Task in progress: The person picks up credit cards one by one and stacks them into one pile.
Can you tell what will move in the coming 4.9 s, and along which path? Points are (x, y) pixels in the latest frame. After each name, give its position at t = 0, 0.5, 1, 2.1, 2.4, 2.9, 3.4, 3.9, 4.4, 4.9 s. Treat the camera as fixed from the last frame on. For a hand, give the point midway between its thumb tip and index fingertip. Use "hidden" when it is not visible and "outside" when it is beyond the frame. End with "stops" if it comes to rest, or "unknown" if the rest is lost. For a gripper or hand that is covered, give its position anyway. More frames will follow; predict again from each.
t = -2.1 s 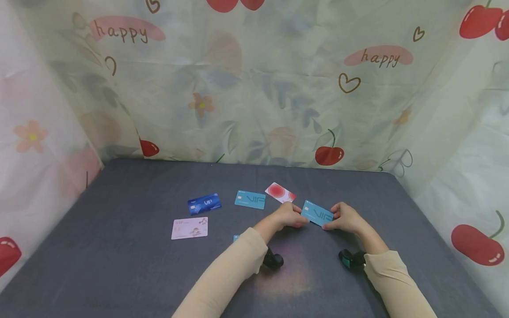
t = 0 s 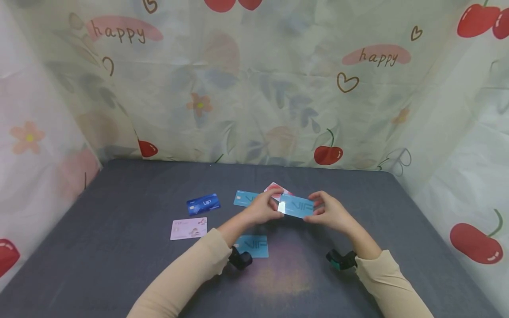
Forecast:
light blue VIP card: (296, 207) (290, 208) (285, 210) (273, 214) (270, 217) (265, 219) (261, 222) (257, 221) (254, 223) (253, 227)
left hand: (282, 202) (276, 204) (271, 207) (260, 211) (256, 212) (251, 215) (248, 218) (244, 218) (240, 219) (239, 223)
right hand: (305, 206) (300, 208) (294, 209) (284, 214) (281, 216) (277, 217) (273, 220) (271, 220) (267, 221) (265, 225)

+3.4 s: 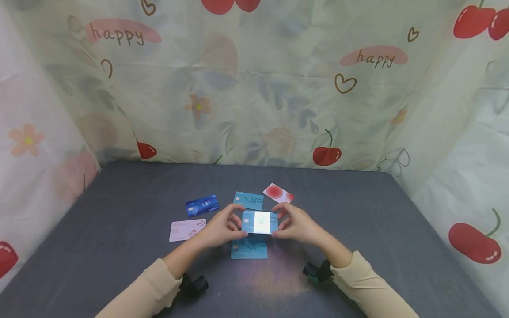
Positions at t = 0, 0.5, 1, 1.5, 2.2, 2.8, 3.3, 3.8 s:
light blue VIP card: (260, 223) (256, 222) (253, 224) (251, 228) (251, 232) (251, 233) (250, 236) (249, 240)
left hand: (246, 219) (242, 219) (239, 220) (237, 224) (237, 227) (237, 230) (236, 232) (236, 236)
right hand: (272, 220) (270, 221) (266, 222) (264, 226) (264, 230) (264, 232) (263, 234) (262, 237)

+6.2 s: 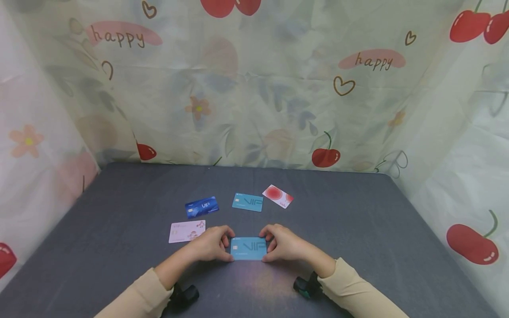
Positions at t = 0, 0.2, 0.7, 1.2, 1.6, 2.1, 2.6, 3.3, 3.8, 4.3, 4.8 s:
left hand: (235, 244) (235, 245) (236, 244) (235, 240) (234, 228) (233, 208) (235, 199) stops
right hand: (261, 245) (261, 245) (262, 246) (261, 242) (265, 229) (267, 215) (262, 205) stops

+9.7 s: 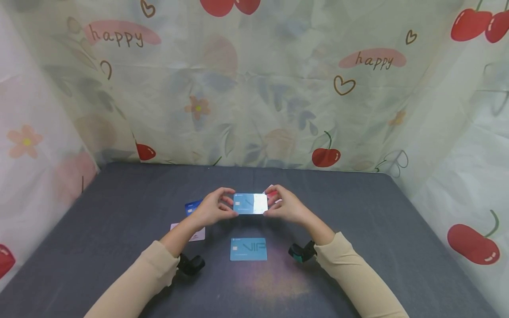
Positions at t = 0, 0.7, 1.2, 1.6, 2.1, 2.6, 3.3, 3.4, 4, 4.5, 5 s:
light blue VIP card: (251, 204) (250, 206) (249, 207) (249, 209) (248, 211) (249, 214) (250, 218) (250, 218) (249, 222) (249, 224) (249, 228)
left hand: (236, 201) (236, 204) (235, 205) (235, 207) (235, 209) (235, 212) (234, 215) (234, 216) (234, 220) (234, 222) (235, 226)
right hand: (264, 202) (264, 205) (264, 206) (264, 206) (264, 208) (265, 212) (265, 215) (265, 216) (264, 219) (264, 222) (265, 226)

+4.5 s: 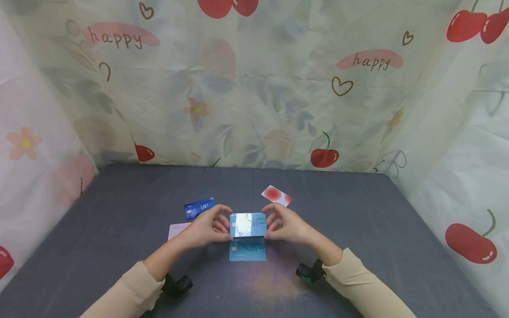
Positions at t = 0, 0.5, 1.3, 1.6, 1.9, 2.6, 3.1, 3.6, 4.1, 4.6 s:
light blue VIP card: (248, 224) (248, 229) (247, 236) (247, 237) (247, 238) (248, 242) (247, 244) stops
left hand: (233, 222) (234, 226) (233, 233) (233, 234) (233, 235) (233, 238) (233, 241) (234, 242) stops
right hand: (263, 222) (264, 226) (263, 232) (263, 234) (263, 235) (262, 238) (263, 240) (263, 242) stops

